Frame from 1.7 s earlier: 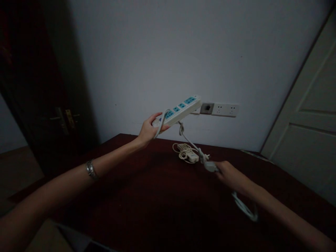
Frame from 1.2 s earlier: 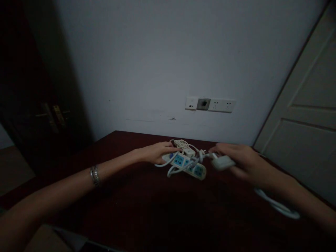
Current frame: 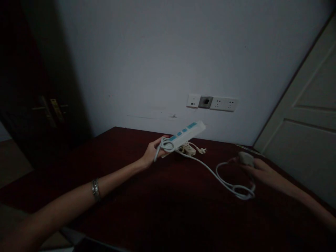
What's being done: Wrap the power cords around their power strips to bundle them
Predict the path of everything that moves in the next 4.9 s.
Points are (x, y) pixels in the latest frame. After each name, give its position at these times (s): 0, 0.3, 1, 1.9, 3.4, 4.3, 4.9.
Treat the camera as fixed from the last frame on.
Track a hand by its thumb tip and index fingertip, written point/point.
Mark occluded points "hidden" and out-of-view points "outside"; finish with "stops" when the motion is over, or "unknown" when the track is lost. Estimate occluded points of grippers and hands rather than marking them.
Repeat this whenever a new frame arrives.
white power strip with blue sockets and cord: (183, 137) (178, 139) (188, 168) (183, 172) (181, 174) (181, 173) (181, 171)
left hand: (172, 152)/(170, 138) (170, 150)/(166, 135) (180, 172)/(184, 154) (174, 167)/(165, 166) (171, 163)/(176, 159) (169, 162)/(170, 160) (167, 168)/(173, 158)
right hand: (235, 165)/(235, 167) (237, 172)/(235, 173) (189, 157)/(190, 159) (184, 162)/(184, 156) (178, 169)/(174, 164) (175, 168)/(173, 169) (175, 169)/(171, 169)

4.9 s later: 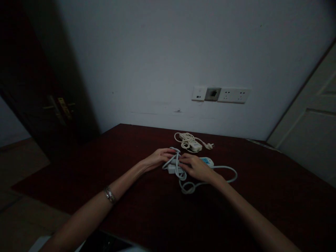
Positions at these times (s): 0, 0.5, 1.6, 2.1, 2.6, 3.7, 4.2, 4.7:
white power strip with blue sockets and cord: (186, 167) (186, 168) (192, 167) (194, 171) (190, 155) (192, 141) (189, 139) (194, 139)
left hand: (172, 163)/(178, 153) (175, 162)/(177, 153) (174, 161)/(171, 156) (173, 168)/(173, 158) (175, 134)/(185, 125) (152, 150)/(160, 155) (187, 128)/(185, 135) (196, 132)/(191, 133)
right hand: (180, 165)/(175, 164) (181, 165)/(177, 164) (179, 164)/(178, 164) (183, 171)/(190, 167) (185, 141)/(180, 146) (190, 130)/(187, 134) (189, 125)/(185, 130) (193, 124)/(192, 133)

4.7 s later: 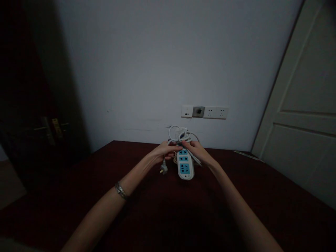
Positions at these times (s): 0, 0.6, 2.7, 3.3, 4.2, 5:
white power strip with blue sockets and cord: (183, 155) (176, 143) (187, 137) (183, 128) (171, 144) (172, 149)
left hand: (184, 148)/(180, 149) (175, 138)/(169, 140) (140, 146)/(148, 159) (159, 127)/(166, 127) (174, 110)/(177, 113) (176, 96)/(180, 102)
right hand: (181, 141)/(181, 149) (175, 152)/(176, 153) (188, 144)/(188, 145) (185, 137)/(186, 140) (176, 151)/(179, 147) (176, 153)/(173, 144)

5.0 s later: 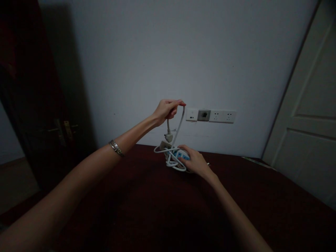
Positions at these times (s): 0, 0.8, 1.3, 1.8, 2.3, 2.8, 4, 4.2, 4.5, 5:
white power strip with blue sockets and cord: (176, 154) (175, 144) (190, 139) (201, 122) (193, 127) (190, 136) (167, 170) (166, 169) (166, 167) (175, 148)
left hand: (182, 101)/(185, 107) (148, 99)/(153, 102) (164, 93)/(165, 90) (163, 117)/(149, 98) (161, 137)/(171, 122) (171, 142)/(169, 147) (152, 132)/(148, 127) (147, 132)/(141, 128) (146, 130)/(140, 127) (159, 142)/(163, 141)
right hand: (180, 158)/(178, 148) (184, 156)/(182, 153) (196, 149)/(192, 146) (209, 140)/(206, 139) (204, 142)/(201, 142) (203, 149)/(198, 148) (169, 172)/(172, 164) (169, 174)/(170, 163) (168, 168)/(173, 162) (181, 154)/(182, 154)

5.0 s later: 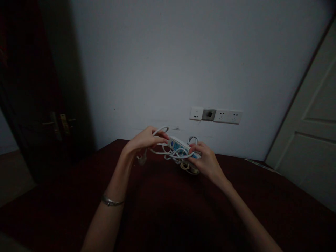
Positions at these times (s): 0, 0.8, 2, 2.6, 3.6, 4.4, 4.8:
white power strip with blue sockets and cord: (182, 149) (187, 146) (224, 140) (220, 127) (198, 131) (228, 126) (200, 177)
left hand: (165, 141)/(169, 141) (184, 152)/(184, 152) (141, 133)/(144, 128) (133, 131)/(124, 121) (184, 149)/(179, 157) (166, 143)/(168, 150) (147, 102)/(150, 106)
right hand: (187, 156)/(189, 155) (191, 154)/(192, 154) (224, 150)/(234, 142) (224, 136)/(225, 131) (203, 138)/(207, 132) (233, 136)/(229, 133) unknown

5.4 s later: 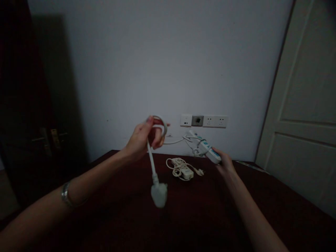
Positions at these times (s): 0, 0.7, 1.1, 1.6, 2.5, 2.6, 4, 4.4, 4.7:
white power strip with blue sockets and cord: (205, 148) (186, 180) (185, 147) (191, 139) (190, 150) (191, 151) (179, 150) (178, 151) (176, 154)
left hand: (152, 114)/(167, 126) (144, 126)/(144, 129) (159, 126)/(162, 132) (162, 162)/(161, 164) (171, 155)/(172, 144) (169, 156)/(173, 145) (157, 140)/(160, 147) (163, 147)/(163, 148) (159, 151)/(159, 152)
right hand: (211, 149)/(210, 148) (201, 165)/(194, 161) (196, 149)/(195, 148) (201, 146)/(199, 143) (200, 153)/(196, 150) (200, 153)/(197, 150) (191, 156)/(189, 151) (190, 156)/(188, 152) (187, 157)/(185, 155)

